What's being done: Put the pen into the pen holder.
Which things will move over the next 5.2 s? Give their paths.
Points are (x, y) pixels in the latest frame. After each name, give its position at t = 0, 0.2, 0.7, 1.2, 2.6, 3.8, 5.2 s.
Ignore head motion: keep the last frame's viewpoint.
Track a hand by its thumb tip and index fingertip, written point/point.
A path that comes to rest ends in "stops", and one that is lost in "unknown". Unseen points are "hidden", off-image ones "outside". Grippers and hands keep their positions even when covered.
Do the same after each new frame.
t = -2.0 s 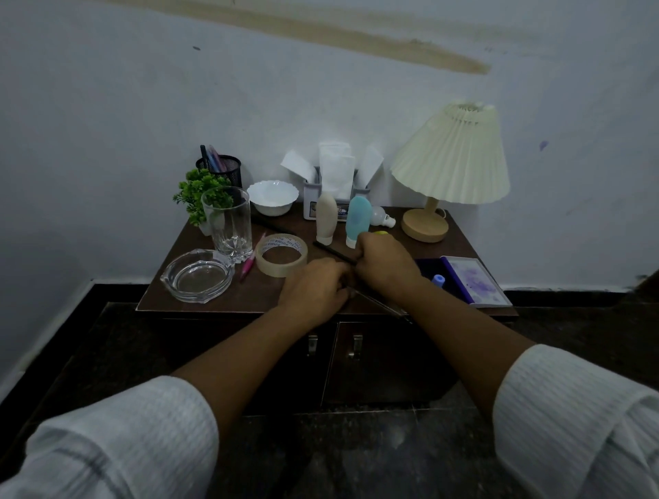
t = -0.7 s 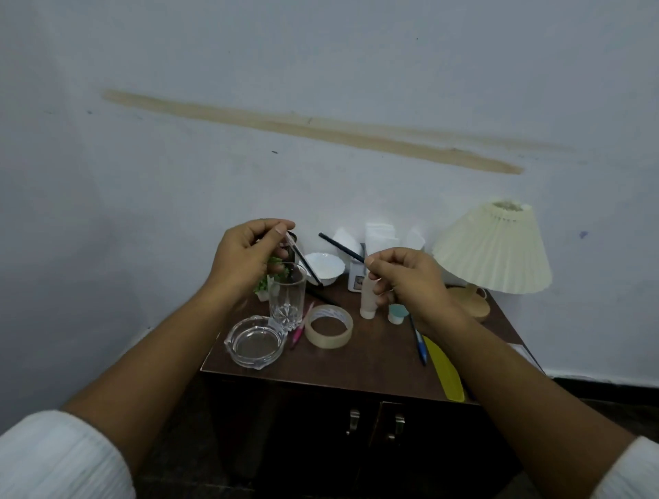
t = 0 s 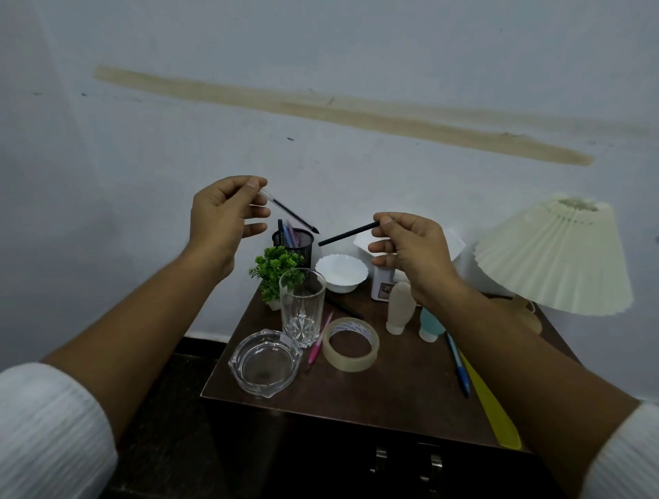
clear pen with black refill: (290, 213) (281, 214) (274, 225) (279, 234) hidden hidden hidden
black pencil: (352, 233) (343, 231) (350, 204) (316, 209) hidden hidden hidden
small green potted plant: (275, 274) (275, 274) (275, 274) (275, 274) (279, 258) (339, 255) (340, 258)
left hand: (252, 184)/(264, 183) (251, 187)/(258, 189) (259, 197)/(262, 203) (279, 215)/(276, 222) (252, 229)/(266, 262) (324, 213)/(315, 243) (301, 302)/(308, 311)
right hand: (385, 221)/(377, 220) (375, 216)/(368, 219) (326, 219)/(327, 213) (309, 233)/(307, 234) (291, 224)/(282, 253) (344, 223)/(352, 236) (318, 316)/(327, 318)

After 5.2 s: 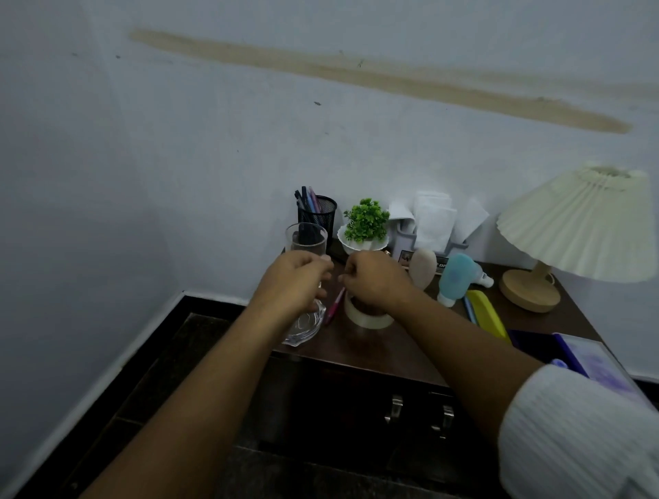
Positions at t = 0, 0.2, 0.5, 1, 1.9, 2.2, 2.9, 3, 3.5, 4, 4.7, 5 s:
pink pen: (335, 306) (335, 306) (344, 305) (346, 302) (314, 212) (308, 211) (301, 187) (310, 175) (308, 180) (308, 203) hidden hidden
black marker pen: hidden hidden hidden hidden (339, 257) (338, 259) (373, 195) (367, 183) (337, 175) (331, 200) stops
left hand: (329, 257)/(335, 267) (325, 247)/(335, 253) (326, 243)/(337, 249) (319, 249)/(329, 252) (323, 221)/(324, 238) (317, 215)/(321, 231) (309, 173)/(314, 193) (313, 158)/(320, 183) (311, 167)/(306, 171) (314, 191)/(310, 195) (332, 164)/(330, 159) (414, 228)/(411, 231)
right hand: (341, 277)/(349, 279) (334, 282)/(347, 274) (337, 273)/(350, 269) (334, 270)/(346, 274) (355, 267)/(357, 267) (357, 265)/(353, 258) (372, 185)/(381, 161) (370, 168)/(372, 160) (339, 167)/(343, 154) (331, 180)/(332, 190) (380, 178)/(367, 173) (458, 223)/(439, 222)

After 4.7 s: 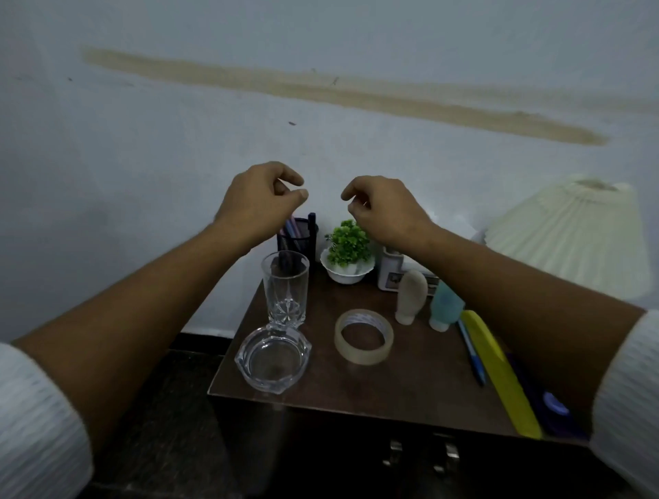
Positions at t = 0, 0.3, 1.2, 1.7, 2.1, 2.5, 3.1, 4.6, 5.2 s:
blue pen: (472, 352) (472, 352) (479, 349) (473, 352) (394, 280) (326, 197) hidden hidden hidden
tall glass cup: (286, 288) (286, 288) (286, 288) (286, 288) (286, 288) (286, 288) (286, 288) (284, 282) (268, 346)
left hand: (308, 190)/(306, 184) (401, 257)/(399, 260) (450, 351)/(453, 354) (452, 345)/(459, 351) (388, 282)/(387, 282) (264, 192)/(273, 204) (266, 207)/(282, 224) (248, 245)/(272, 263) (222, 312)/(256, 325)
right hand: (361, 201)/(347, 197) (447, 249)/(427, 247) (467, 361)/(476, 361) (468, 359)/(469, 359) (396, 268)/(398, 266) (336, 187)/(339, 185) (322, 211)/(316, 199) (304, 287)/(304, 253) (289, 362)/(289, 311)

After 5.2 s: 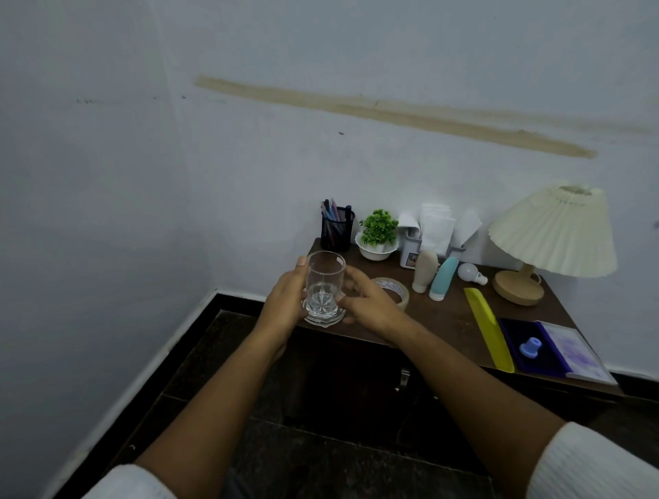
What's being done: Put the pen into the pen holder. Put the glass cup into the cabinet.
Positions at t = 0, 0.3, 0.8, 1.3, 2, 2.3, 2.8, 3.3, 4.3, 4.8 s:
tall glass cup: (324, 285) (325, 284) (323, 266) stops
glass ashtray: (323, 314) (323, 308) (321, 289) stops
yellow comb: (489, 329) (489, 329) (489, 329) (489, 329) (489, 329) (489, 329) (489, 329) (509, 322) (464, 305) (464, 305)
small blue stamp: (530, 348) (530, 348) (530, 348) (530, 348) (530, 348) (530, 348) (530, 348) (530, 348) (533, 344) (495, 329)
left hand: (302, 256)/(317, 271) (295, 276)/(302, 295) (294, 269)/(307, 277) (343, 290)/(350, 299) (381, 293)/(378, 289) (435, 310)/(438, 309) (532, 345)/(531, 335) (502, 343)/(506, 320) (545, 345)/(541, 335) (503, 328)/(501, 325)
right hand: (336, 298)/(337, 267) (343, 309)/(343, 295) (332, 301)/(336, 282) (377, 310)/(374, 295) (404, 315)/(403, 298) (467, 311)/(458, 304) (619, 349)/(614, 350) (603, 362)/(602, 357) (610, 371)/(620, 372) (601, 318)/(595, 328)

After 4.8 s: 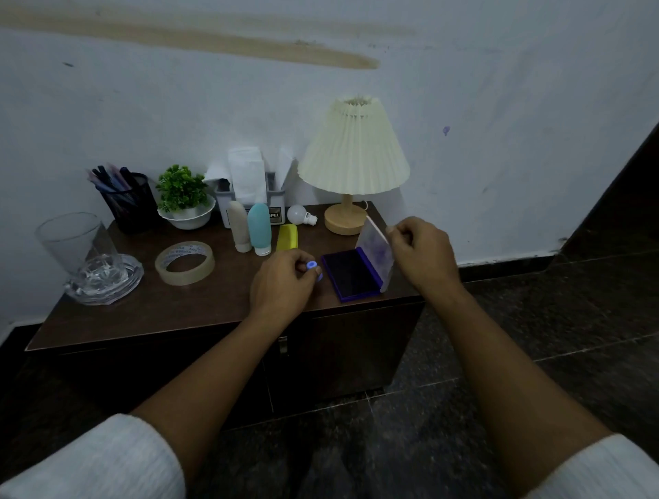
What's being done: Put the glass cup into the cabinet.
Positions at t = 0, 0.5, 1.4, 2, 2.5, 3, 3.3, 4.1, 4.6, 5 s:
small blue stamp: (313, 269) (316, 276) (345, 279) stops
ink pad with hinged lid: (366, 269) (348, 267) (382, 268) (395, 267) stops
white light bulb: (301, 215) (301, 215) (301, 215) (301, 215) (288, 210) (286, 217) (240, 272) (224, 268) (193, 294) (193, 294)
left hand: (316, 265)/(316, 263) (319, 272)/(316, 266) (342, 273)/(335, 258) (247, 250)/(243, 245) (242, 241)/(241, 246) (238, 250)/(239, 253) (234, 277)/(236, 275) (225, 289)/(228, 263) (230, 324)/(228, 341) (230, 352)/(228, 368)
right hand: (392, 229)/(391, 239) (331, 285)/(356, 256) (373, 264)/(393, 252) (299, 230)/(295, 223) (292, 215)/(291, 204) (280, 225)/(294, 214) (233, 276)/(251, 263) (250, 285)/(242, 270) (246, 313)/(256, 321) (263, 342)/(272, 349)

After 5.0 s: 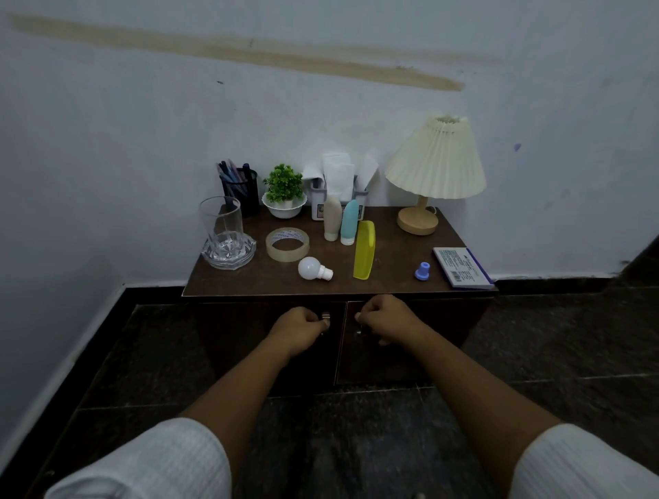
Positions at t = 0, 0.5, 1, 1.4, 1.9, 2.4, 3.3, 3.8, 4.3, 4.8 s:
dark wooden cabinet door: (257, 334) (257, 334) (257, 337) (260, 340) (259, 365) (227, 421) (129, 457) (154, 402) stops
dark wooden cabinet door: (391, 352) (391, 352) (391, 352) (391, 352) (391, 352) (391, 352) (391, 352) (391, 352) (417, 345) (429, 372)
left hand: (330, 317)/(325, 331) (322, 316)/(321, 319) (328, 325)/(329, 316) (323, 339)/(330, 335) (288, 391)/(296, 394) (195, 407)/(212, 415) (170, 344)/(185, 346) (334, 333)/(333, 324) (348, 314)/(359, 311) (374, 359)/(391, 382)
right hand: (355, 313)/(361, 320) (340, 292)/(344, 297) (363, 328)/(361, 319) (357, 345)/(354, 334) (335, 367)/(317, 369) (257, 416)/(245, 424) (211, 393)/(197, 383) (368, 336)/(364, 326) (382, 331)/(380, 318) (446, 364)/(435, 371)

